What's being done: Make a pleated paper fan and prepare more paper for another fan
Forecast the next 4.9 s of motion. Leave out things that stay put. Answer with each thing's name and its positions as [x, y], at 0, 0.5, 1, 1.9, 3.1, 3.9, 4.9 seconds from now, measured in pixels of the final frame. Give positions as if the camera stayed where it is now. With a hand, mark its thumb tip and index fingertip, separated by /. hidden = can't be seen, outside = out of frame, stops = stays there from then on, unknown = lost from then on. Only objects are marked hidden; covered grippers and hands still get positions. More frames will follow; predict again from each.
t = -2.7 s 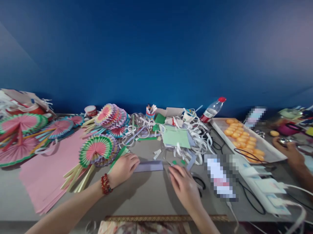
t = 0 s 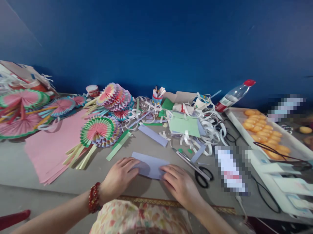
left hand: [137, 172]/[139, 173] [136, 171]/[138, 171] [136, 170]/[139, 172] [136, 172]/[139, 173] [135, 167]/[131, 170] [135, 166]/[130, 169] [131, 171]/[149, 169]
right hand: [166, 178]/[163, 182] [167, 179]/[162, 179] [171, 178]/[162, 177] [168, 179]/[162, 176] [168, 171]/[171, 178] [167, 170]/[170, 176] [166, 172]/[154, 169]

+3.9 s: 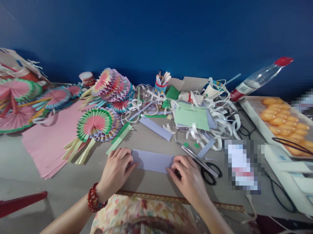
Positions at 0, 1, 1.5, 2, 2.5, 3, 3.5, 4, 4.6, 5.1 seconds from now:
wide lavender paper sheet: [152, 161] [152, 160] [151, 151] [151, 151] [151, 150] [152, 160] [154, 162] [154, 157] [152, 156] [151, 155]
left hand: [136, 161]/[131, 164] [132, 166]/[151, 166] [132, 158]/[151, 157] [115, 160]/[136, 156] [150, 200]/[159, 164] [140, 183]/[147, 160] [150, 174]/[152, 161] [145, 166]/[146, 165] [138, 155]/[138, 157] [137, 153]/[133, 154]
right hand: [171, 166]/[174, 173] [169, 169]/[156, 165] [164, 160]/[152, 157] [181, 164]/[168, 158] [178, 165]/[168, 159] [167, 159]/[162, 148] [165, 161]/[162, 160] [163, 165]/[161, 165] [171, 162]/[170, 167] [169, 158]/[173, 163]

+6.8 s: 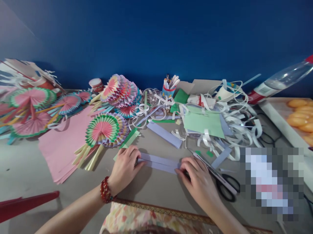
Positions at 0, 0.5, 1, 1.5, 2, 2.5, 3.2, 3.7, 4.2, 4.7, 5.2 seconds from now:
left hand: [144, 160]/[140, 159] [137, 160]/[155, 155] [138, 166]/[158, 167] [128, 171]/[144, 165] [130, 172]/[144, 166] [130, 173]/[143, 166] [147, 167]/[152, 164] [148, 169]/[148, 170] [146, 167]/[147, 170] [144, 163]/[144, 166] [144, 163]/[144, 166]
right hand: [180, 168]/[184, 173] [180, 168]/[183, 174] [182, 170]/[177, 167] [171, 175]/[157, 171] [207, 188]/[185, 178] [175, 175]/[166, 168] [176, 175]/[169, 169] [179, 175]/[175, 175] [182, 172]/[181, 177] [184, 170]/[185, 175] [185, 170]/[186, 174]

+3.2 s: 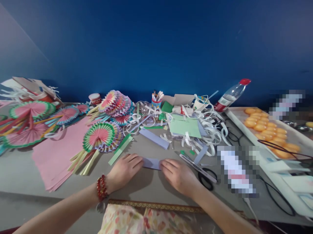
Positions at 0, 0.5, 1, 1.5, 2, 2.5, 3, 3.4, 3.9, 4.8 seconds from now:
left hand: [140, 166]/[144, 164] [141, 168]/[141, 169] [139, 166]/[140, 169] [137, 164]/[137, 166] [137, 164]/[138, 166] [138, 164]/[138, 165] [130, 163]/[130, 165] [130, 164]/[130, 166] [132, 166]/[149, 164] [120, 174]/[133, 166]
right hand: [165, 171]/[159, 167] [167, 171]/[164, 172] [170, 167]/[169, 171] [171, 166]/[172, 170] [172, 166]/[172, 169] [172, 170]/[159, 168] [171, 171]/[159, 168] [171, 173]/[158, 168] [167, 173]/[156, 168] [168, 173]/[156, 169]

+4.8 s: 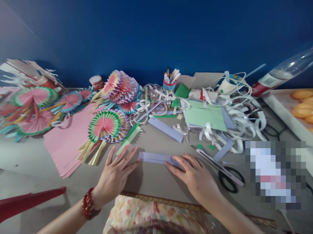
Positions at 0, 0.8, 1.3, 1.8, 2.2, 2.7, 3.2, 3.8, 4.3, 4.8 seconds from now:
wide lavender paper sheet: [158, 159] [164, 158] [166, 160] [166, 160] [163, 159] [170, 164] [166, 163] [164, 164] stops
right hand: [180, 169]/[166, 163] [181, 170]/[167, 163] [181, 179]/[176, 162] [183, 179]/[179, 164] [187, 191]/[179, 181] [178, 167]/[171, 162] [177, 167]/[172, 163] [180, 167]/[177, 169] [181, 164]/[182, 168] [181, 165]/[180, 168]

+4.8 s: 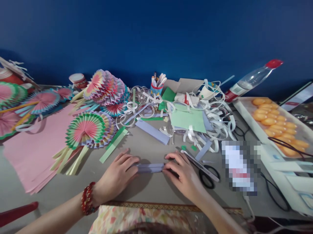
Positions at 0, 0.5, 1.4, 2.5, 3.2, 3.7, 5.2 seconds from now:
wide lavender paper sheet: [150, 168] [149, 167] [150, 167] [149, 166] [147, 165] [140, 166] [142, 167]
left hand: [136, 170]/[137, 174] [135, 167]/[137, 170] [138, 164]/[137, 166] [137, 164]/[134, 166] [137, 164]/[134, 167] [122, 164]/[122, 167] [139, 206]/[142, 163]
right hand: [167, 168]/[166, 170] [168, 166]/[167, 170] [167, 166]/[167, 170] [167, 166]/[168, 170] [158, 173]/[147, 167] [163, 172]/[148, 168] [163, 172]/[148, 168]

